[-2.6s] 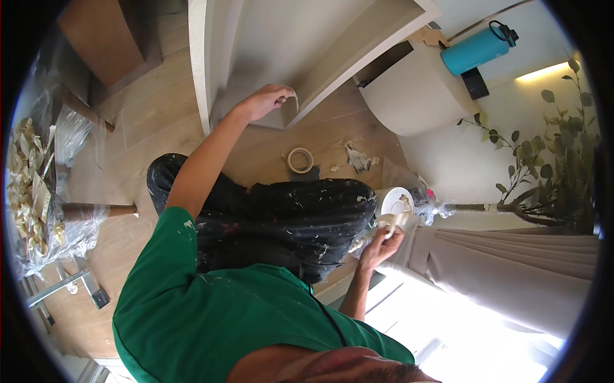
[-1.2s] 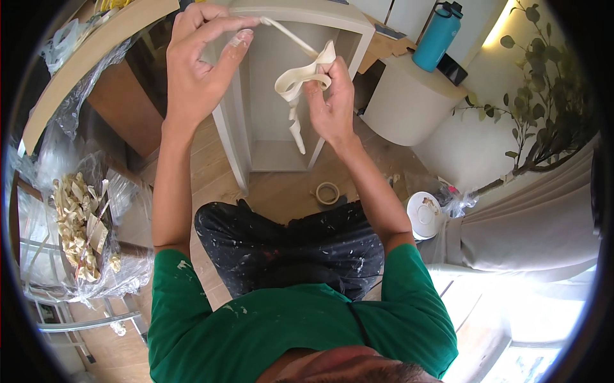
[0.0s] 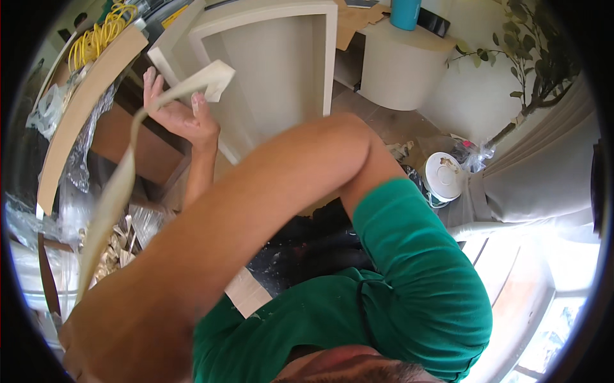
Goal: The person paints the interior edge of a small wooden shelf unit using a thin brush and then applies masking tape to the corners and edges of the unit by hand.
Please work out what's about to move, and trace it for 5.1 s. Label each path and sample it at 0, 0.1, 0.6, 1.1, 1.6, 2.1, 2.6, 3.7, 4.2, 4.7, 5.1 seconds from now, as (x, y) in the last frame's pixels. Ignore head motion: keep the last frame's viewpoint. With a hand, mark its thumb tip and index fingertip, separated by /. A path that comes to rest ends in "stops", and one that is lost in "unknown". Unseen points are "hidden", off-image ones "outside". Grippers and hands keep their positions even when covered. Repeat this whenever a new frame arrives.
crumpled masking tape strips: (170, 203) (163, 216) (262, 201) (259, 216) (281, 223) (255, 228) (268, 220) (281, 235) (58, 286) (80, 286) (81, 285)
left hand: (188, 100)/(149, 91) (188, 123)/(160, 112) (240, 202)/(271, 183) (247, 208)/(253, 204) (283, 210)/(293, 207) (242, 215)/(251, 212) (267, 216)/(262, 205) (272, 240)/(266, 225) (53, 287)/(44, 278) (71, 283)/(69, 282) (68, 277)/(58, 285)

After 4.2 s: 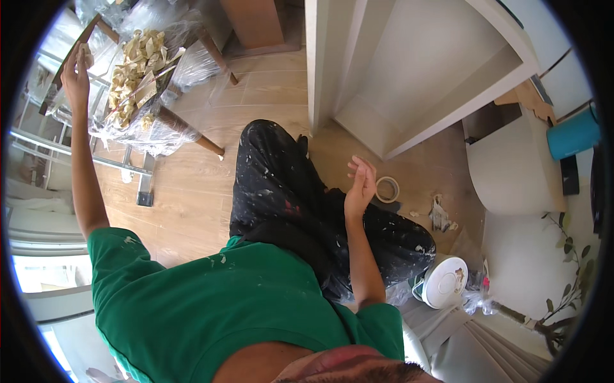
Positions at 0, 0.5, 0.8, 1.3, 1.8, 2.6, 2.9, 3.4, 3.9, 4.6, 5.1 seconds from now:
crumpled masking tape strips: (86, 56) (114, 64) (116, 65) hidden hidden hidden hidden hidden hidden hidden hidden
beige wooden shelf unit: (403, 62) (403, 62) (403, 62) (403, 62) (403, 62) (390, 70) (402, 68) (414, 57) (380, 43) (367, 17) (367, 17)
left hand: (80, 55)/(80, 43) (108, 57)/(107, 55) (109, 51)/(96, 52) (101, 30)/(95, 23) (135, 21)/(110, 0) (277, 129)/(263, 91) (322, 130)/(306, 98) (322, 104)/(320, 92) (301, 79)/(303, 69) outside outside
right hand: (364, 167)/(355, 158) (361, 166)/(352, 161) (360, 165)/(351, 160) (372, 165)/(365, 162) (493, 173)/(501, 163) (476, 24)/outside (485, 28)/outside (504, 23)/(493, 5) outside (492, 43)/(489, 14) (475, 62)/(470, 17)

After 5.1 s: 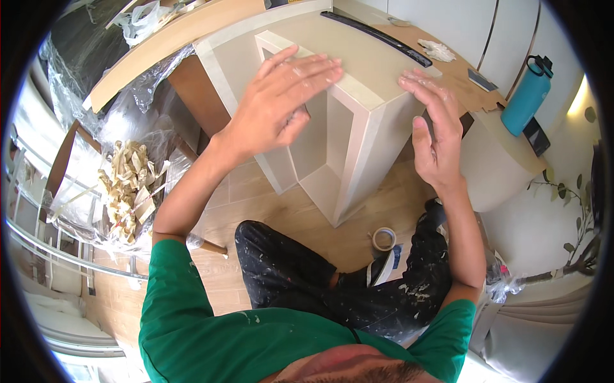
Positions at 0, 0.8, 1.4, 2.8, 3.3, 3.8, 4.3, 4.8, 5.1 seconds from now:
beige wooden shelf unit: (331, 120) (331, 120) (326, 115) hidden hidden (309, 127) (381, 142) (371, 150) (375, 150)
worn gray sandpaper piece: (440, 240) (440, 240) (440, 240) (440, 240) (440, 240) (453, 245) (470, 252) (496, 262) (500, 229)
left hand: (288, 104)/(339, 72) (322, 167)/(367, 147) (236, 58)/(231, 47) unknown
right hand: (419, 120)/(405, 85) (416, 117)/(408, 84) (360, 152)/(424, 90) (441, 157)/(453, 130) (419, 286)/(423, 283) (433, 242)/(440, 239) (434, 253)/(438, 248) (482, 268)/(492, 255) (481, 258)/(513, 217)

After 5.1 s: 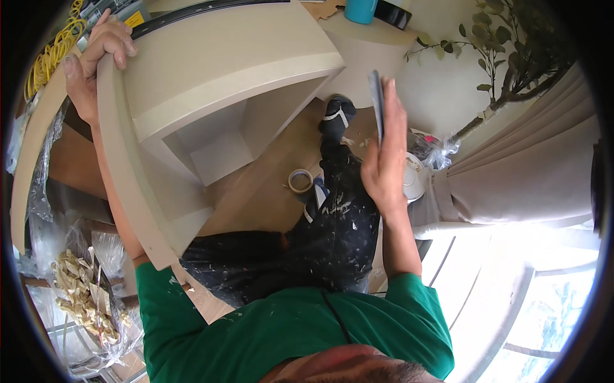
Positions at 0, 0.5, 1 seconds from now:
beige wooden shelf unit: (211, 115) (201, 140) (189, 140)
worn gray sandpaper piece: (377, 103) (204, 122) (231, 97)
left hand: (69, 64)/(119, 59) (81, 66)/(125, 62) (66, 51)/(128, 62)
right hand: (382, 141)/(385, 86) (263, 161)/(225, 105) (280, 137)/(243, 77)

